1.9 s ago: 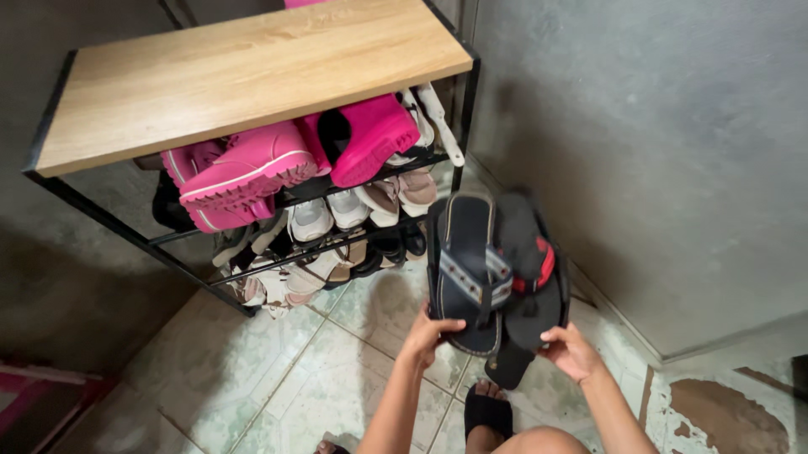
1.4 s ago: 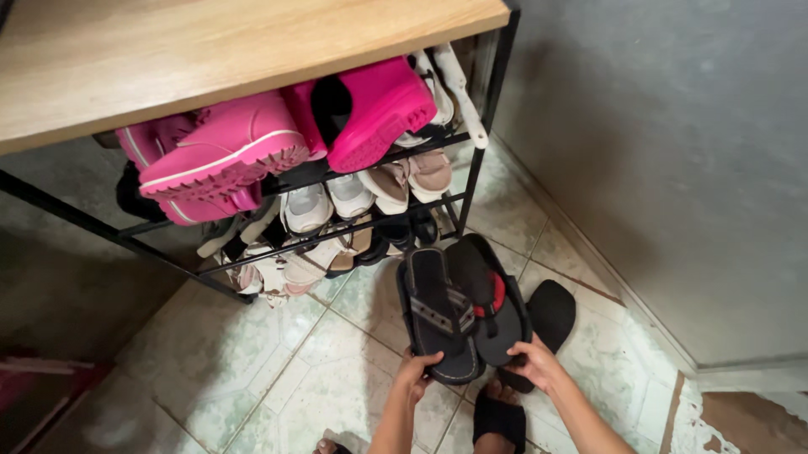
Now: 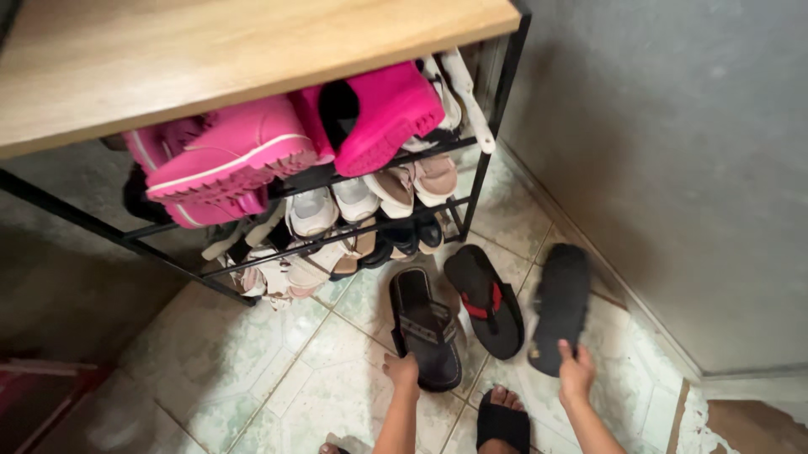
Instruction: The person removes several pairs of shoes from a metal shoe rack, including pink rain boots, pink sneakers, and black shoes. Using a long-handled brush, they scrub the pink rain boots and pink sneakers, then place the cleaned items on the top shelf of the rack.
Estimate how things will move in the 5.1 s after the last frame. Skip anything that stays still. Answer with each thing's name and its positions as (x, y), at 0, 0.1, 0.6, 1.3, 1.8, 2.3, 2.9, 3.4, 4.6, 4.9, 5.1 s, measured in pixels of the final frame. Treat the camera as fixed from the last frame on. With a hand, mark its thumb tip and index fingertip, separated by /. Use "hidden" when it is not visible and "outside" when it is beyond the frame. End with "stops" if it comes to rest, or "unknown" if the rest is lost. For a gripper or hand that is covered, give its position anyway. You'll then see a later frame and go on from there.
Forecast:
black flip-flops with grey patterned straps: (424, 329) (423, 333) (405, 373) stops
plain black flip-flop: (559, 308) (525, 311) (443, 355) (432, 353) stops
pink lace-up sneaker boot: (236, 149) (236, 149) (236, 149) (234, 159) (237, 172) (242, 239) (266, 318) (299, 357) (315, 359) stops
pink lace-up sneaker boot: (202, 204) (202, 204) (202, 204) (202, 204) (202, 204) (202, 204) (202, 204) (202, 204) (202, 204) (186, 181) (194, 182)
pink rain boot: (312, 124) (312, 124) (312, 124) (312, 124) (322, 138) (286, 144) (279, 165) (399, 299) (384, 333) stops
left hand: (412, 350)/(383, 351) (410, 349)/(383, 349) (369, 311)/(355, 321) (170, 172)/(212, 200) (207, 188)/(229, 195) (175, 275)/(224, 244) (200, 338)/(238, 298) (257, 352)/(275, 345) (270, 280)/(281, 277) (189, 218)/(223, 207) (205, 201)/(225, 197)
right hand: (561, 333)/(564, 333) (538, 330)/(541, 323) (441, 304)/(447, 268) (323, 142)/(329, 142) (339, 168)/(340, 158) (335, 176)/(332, 174) (317, 193)/(316, 161) (428, 271)/(410, 266) (436, 176)/(443, 176) (409, 115)/(433, 126) (401, 129)/(432, 131)

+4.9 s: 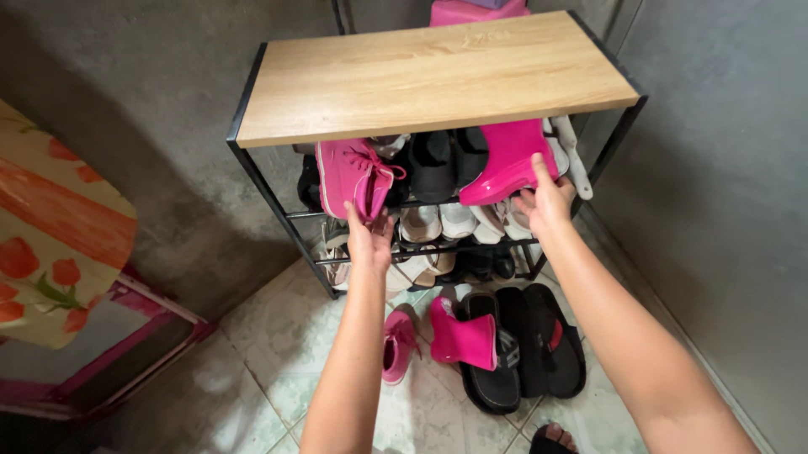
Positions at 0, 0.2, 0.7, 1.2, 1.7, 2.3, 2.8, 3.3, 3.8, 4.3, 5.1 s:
pink lace-up sneaker boot: (355, 179) (355, 182) (370, 224) (404, 291) (423, 326) (420, 315) stops
pink rain boot: (510, 161) (511, 163) (496, 187) (478, 283) (469, 317) (468, 324) (460, 320) stops
white heeled ankle boot: hidden hidden hidden (341, 149) (341, 149) (341, 149) (341, 149) (341, 149) (343, 147) (346, 145) (330, 222)
white heeled ankle boot: hidden hidden hidden (385, 147) (385, 147) (385, 147) (385, 147) (381, 141) (384, 144) (384, 146) (383, 231)
left hand: (346, 207)/(365, 204) (356, 197)/(367, 197) (384, 255)/(392, 248) (415, 329)/(413, 318) (430, 351)/(425, 344) (436, 310)/(422, 302) (381, 234)/(368, 222) (344, 146)/(350, 152) (343, 136)/(348, 141) (329, 140)/(343, 148) (333, 262)/(345, 251)
right hand: (538, 157)/(548, 169) (527, 167)/(546, 172) (514, 227)/(528, 218) (490, 319)/(507, 310) (483, 344)/(495, 338) (485, 304)/(494, 298) (449, 239)/(444, 231) (397, 127)/(389, 135) (390, 123)/(386, 135) (383, 140)/(381, 146) (403, 306)/(394, 285)

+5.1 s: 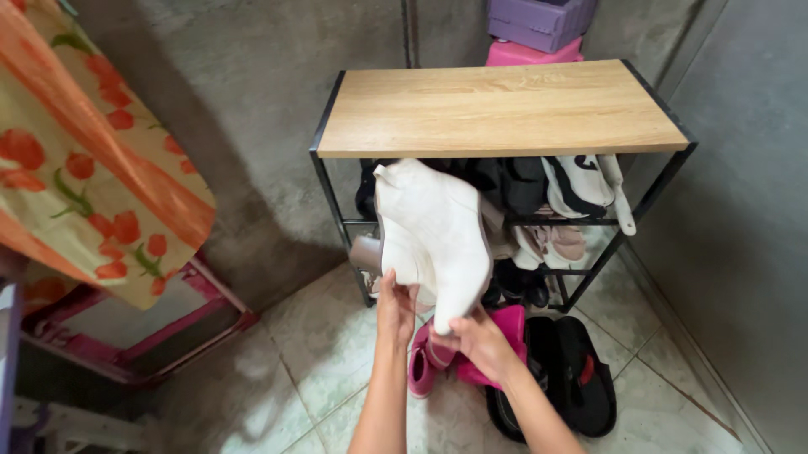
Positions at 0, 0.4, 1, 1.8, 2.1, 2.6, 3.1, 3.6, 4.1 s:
white heeled ankle boot: (401, 233) (391, 301) (355, 338) (365, 343) (350, 345) stops
white heeled ankle boot: (452, 246) (446, 310) (395, 333) (388, 312) (384, 317) stops
black studded slide sandal: (367, 192) (367, 192) (367, 192) (367, 192) (367, 192) (367, 192) (385, 189) (383, 189) (402, 242)
black studded slide sandal: (435, 194) (435, 194) (435, 194) (435, 194) (435, 194) (435, 194) (429, 188) (432, 189) (460, 243)
left hand: (390, 271)/(399, 263) (362, 342)/(373, 337) (341, 376)/(356, 371) (357, 375)/(374, 375) (368, 375)/(371, 368) (379, 217)/(363, 216) (380, 197)/(367, 201) (384, 212)/(379, 214) (401, 293)/(395, 291)
right hand: (456, 320)/(447, 299) (461, 388)/(431, 370) (415, 398)/(394, 395) (400, 375)/(401, 376) (418, 345)/(420, 337) (458, 222)/(462, 218) (448, 188)/(448, 205) (440, 210)/(448, 207) (491, 282)/(486, 266)

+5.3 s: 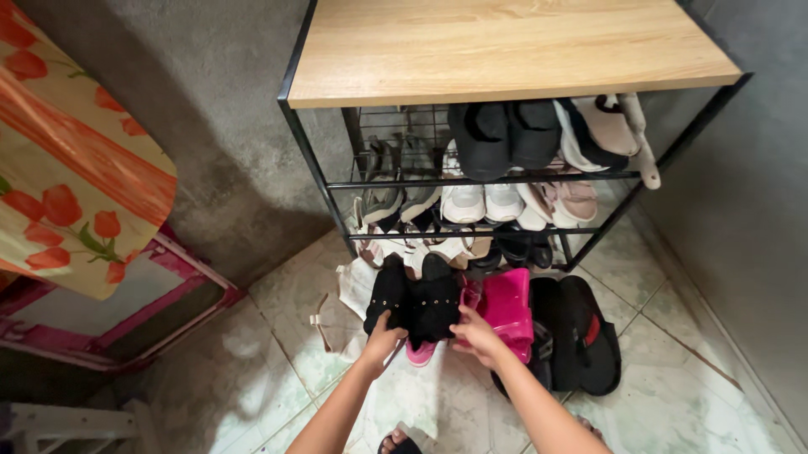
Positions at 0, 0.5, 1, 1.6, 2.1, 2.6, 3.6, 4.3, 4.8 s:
black rubber clog: (481, 140) (481, 140) (486, 130) (469, 158) (531, 279) (584, 321) (567, 294) (576, 306) (576, 306)
black rubber clog: (533, 134) (533, 134) (544, 125) (536, 154) (588, 274) (638, 314) (624, 301) (625, 313) (625, 313)
left hand: (404, 333)/(389, 311) (471, 209)/(460, 185) (489, 173)/(488, 137) (489, 220)/(485, 206) (564, 357)/(554, 343) (601, 378)/(594, 365) (575, 348)/(580, 318) (584, 152)/(556, 148) (576, 161)/(566, 148)
right hand: (453, 328)/(459, 307) (524, 208)/(522, 193) (531, 161)/(536, 119) (536, 208)/(544, 194) (588, 351)/(595, 345) (629, 373)/(642, 368) (601, 324)/(602, 304) (637, 144)/(638, 151) (616, 153)/(613, 149)

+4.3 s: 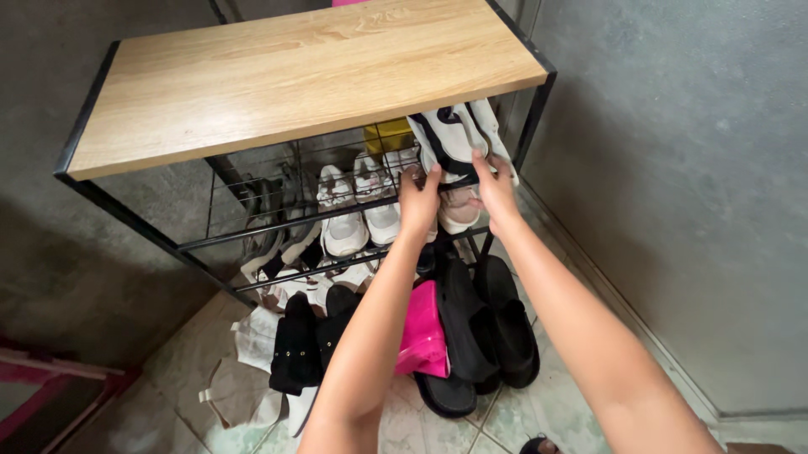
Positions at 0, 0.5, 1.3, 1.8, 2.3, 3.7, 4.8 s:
white and black sneakers: (447, 141) (448, 140) (443, 137) (440, 179) (555, 292) (546, 276) (548, 296)
white long-handled brush: (490, 131) (490, 131) (490, 131) (490, 131) (490, 131) (492, 148) (417, 259)
left hand: (436, 166)/(416, 165) (439, 173)/(430, 161) (441, 148)/(438, 163) (444, 228)/(438, 216) (463, 263)/(477, 258) (513, 204)/(515, 198) (452, 375)/(439, 342)
right hand: (478, 153)/(488, 156) (470, 161)/(470, 156) (462, 152)/(463, 145) (478, 215)/(469, 212) (586, 312)/(575, 274) (558, 271)/(562, 255) (425, 322)/(429, 288)

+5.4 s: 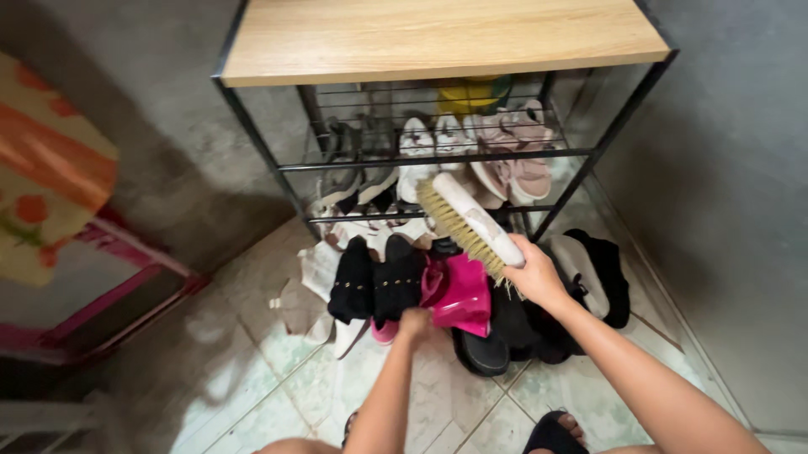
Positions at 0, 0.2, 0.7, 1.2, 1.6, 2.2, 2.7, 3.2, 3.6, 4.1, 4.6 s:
pink rain boot: (461, 296) (463, 290) (460, 286) (470, 296) (443, 239) (419, 210) (398, 186) (412, 205) (451, 198) (410, 217) (432, 203)
white long-handled brush: (470, 224) (481, 224) (510, 219) (515, 218) (488, 214) (465, 203) (498, 215) (508, 198) (444, 218) (466, 181) (560, 155)
left hand: (434, 303)/(433, 310) (449, 295)/(455, 309) (470, 288)/(469, 289) (488, 296)/(491, 303) (458, 274)/(440, 246) (434, 244)/(413, 217) (409, 234)/(386, 205) (415, 242)/(400, 218) (427, 244)/(415, 219) (423, 249)/(409, 222) (420, 248)/(401, 211)
right hand: (505, 267)/(507, 236) (516, 268)/(514, 239) (535, 270)/(538, 242) (543, 267)/(543, 238) (526, 270)/(530, 229) (513, 262)/(516, 221) (547, 258)/(543, 223) (534, 248)/(550, 222) (491, 276)/(501, 239) (499, 249)/(516, 223) (555, 208)/(562, 196)

